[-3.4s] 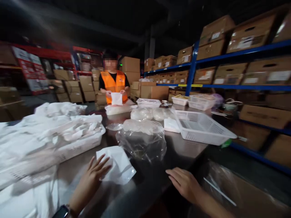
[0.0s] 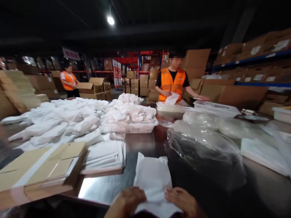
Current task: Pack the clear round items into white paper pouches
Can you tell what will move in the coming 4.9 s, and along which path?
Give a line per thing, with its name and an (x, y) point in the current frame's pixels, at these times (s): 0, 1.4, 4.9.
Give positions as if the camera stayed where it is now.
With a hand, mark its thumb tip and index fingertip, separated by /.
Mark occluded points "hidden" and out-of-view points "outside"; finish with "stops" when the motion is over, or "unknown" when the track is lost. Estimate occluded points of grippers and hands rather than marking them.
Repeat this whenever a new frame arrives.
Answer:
left hand: (144, 206)/(149, 203) (133, 173)/(133, 182) unknown

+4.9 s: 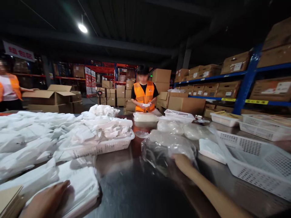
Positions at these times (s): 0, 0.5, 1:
white paper pouch: (73, 185) (54, 198) (36, 210)
right hand: (173, 158)/(170, 162) (180, 153)/(175, 155) (163, 154)/(162, 153)

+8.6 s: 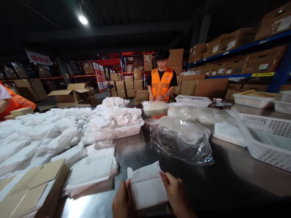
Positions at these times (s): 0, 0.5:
right hand: (161, 172)/(164, 186) (157, 169)/(160, 180)

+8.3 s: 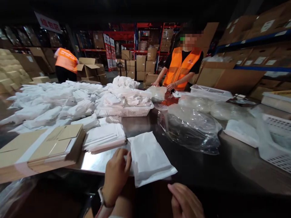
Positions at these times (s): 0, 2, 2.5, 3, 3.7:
white paper pouch: (149, 157) (149, 162) (146, 152) (149, 151) (146, 159)
left hand: (135, 154)/(134, 156) (138, 171)/(148, 165) (135, 141)/(140, 137) unknown
right hand: (175, 192)/(167, 184) (159, 165)/(151, 164) (166, 135)/(159, 143) (161, 157)/(153, 159) (164, 153)/(163, 161)

